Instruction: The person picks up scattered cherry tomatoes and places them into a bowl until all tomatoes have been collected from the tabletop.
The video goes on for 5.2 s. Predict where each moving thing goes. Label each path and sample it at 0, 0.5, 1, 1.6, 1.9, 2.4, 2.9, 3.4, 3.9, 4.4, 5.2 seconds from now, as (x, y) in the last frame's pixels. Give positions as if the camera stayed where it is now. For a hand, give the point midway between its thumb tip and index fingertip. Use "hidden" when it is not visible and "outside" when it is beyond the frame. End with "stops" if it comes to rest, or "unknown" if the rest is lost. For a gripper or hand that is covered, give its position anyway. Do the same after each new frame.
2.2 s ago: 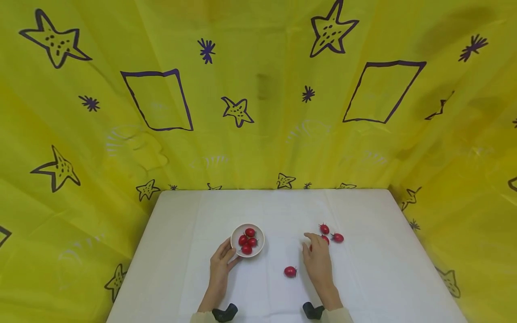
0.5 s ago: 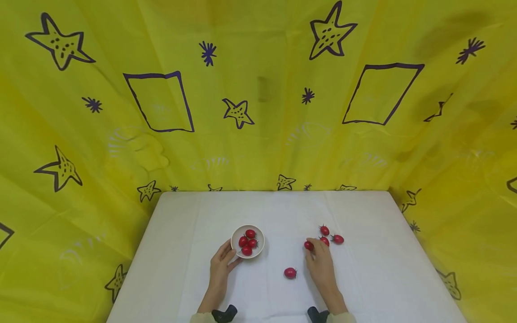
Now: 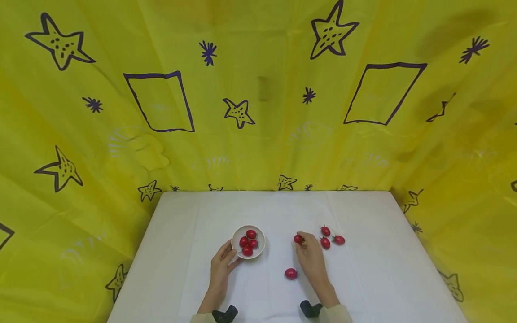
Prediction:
red cherry tomato: (299, 239) (282, 236) (267, 231) (251, 236) (246, 241) stops
red cherry tomato: (291, 274) (291, 274) (291, 274) (291, 274) (291, 274) (291, 274) (291, 274) (291, 274) (291, 274) (291, 271) (285, 260)
right hand: (300, 241) (283, 237) (268, 232) (254, 238) (251, 242) (254, 241) (260, 246) (277, 258) (291, 268) (291, 274) (286, 263)

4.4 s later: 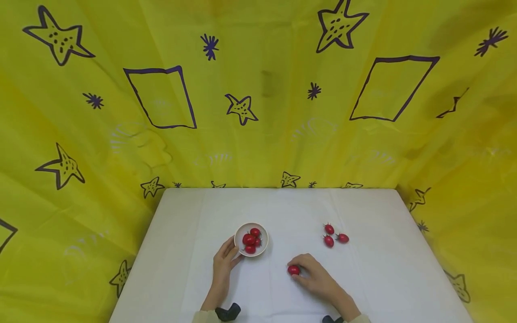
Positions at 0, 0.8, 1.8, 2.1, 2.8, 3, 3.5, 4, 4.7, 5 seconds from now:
red cherry tomato: (294, 269) (288, 258) (265, 237) (261, 236) (253, 242) (253, 245) (254, 247) stops
right hand: (294, 273) (289, 261) (266, 240) (262, 238) (254, 244) (254, 248) (254, 251) (255, 250) (264, 243) (274, 239)

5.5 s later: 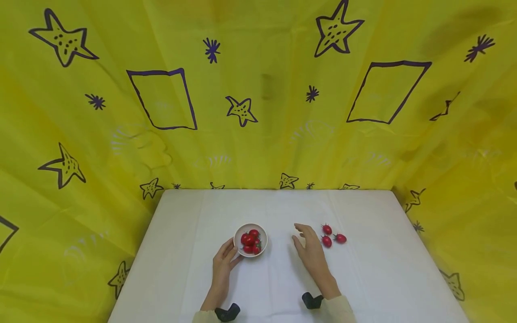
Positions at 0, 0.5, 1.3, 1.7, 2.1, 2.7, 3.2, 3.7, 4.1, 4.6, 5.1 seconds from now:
red cherry tomato: (326, 241) (326, 241) (326, 241) (326, 242) (326, 241) (311, 236) (288, 233) (271, 233) (263, 235) (259, 238) (260, 240)
right hand: (298, 233) (322, 234) (331, 241) (330, 244) (329, 243) (315, 238) (290, 235) (274, 236) (264, 237) stops

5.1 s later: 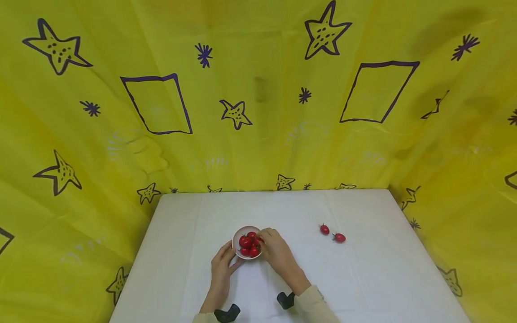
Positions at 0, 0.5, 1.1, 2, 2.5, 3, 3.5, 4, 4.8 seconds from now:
red cherry tomato: (325, 230) (325, 230) (324, 230) (323, 230) (320, 230) (314, 230) (297, 225) (283, 229) (260, 235)
right hand: (263, 241) (280, 231) (312, 226) (326, 229) (324, 231) (315, 231) (302, 227) (289, 229) (263, 237)

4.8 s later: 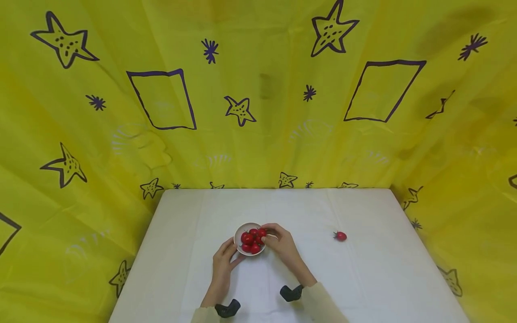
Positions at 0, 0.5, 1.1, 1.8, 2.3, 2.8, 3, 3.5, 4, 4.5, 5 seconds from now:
red cherry tomato: (340, 236) (340, 236) (340, 236) (340, 236) (340, 236) (340, 236) (340, 237) (337, 238) (317, 239) (298, 232) (280, 235)
right hand: (265, 234) (260, 234) (266, 233) (318, 229) (340, 230) (345, 235) (344, 238) (340, 240) (319, 241) (299, 233) (281, 238)

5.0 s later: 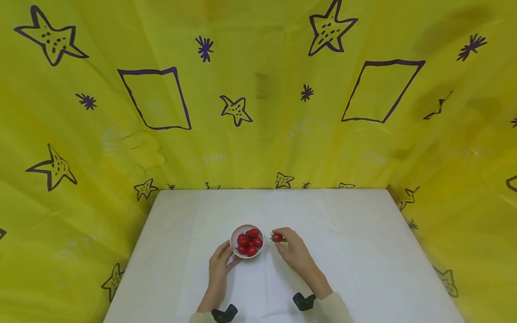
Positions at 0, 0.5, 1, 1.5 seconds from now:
red cherry tomato: (277, 237) (261, 235) (250, 238) (245, 244)
right hand: (277, 240) (260, 237) (249, 241) (248, 247)

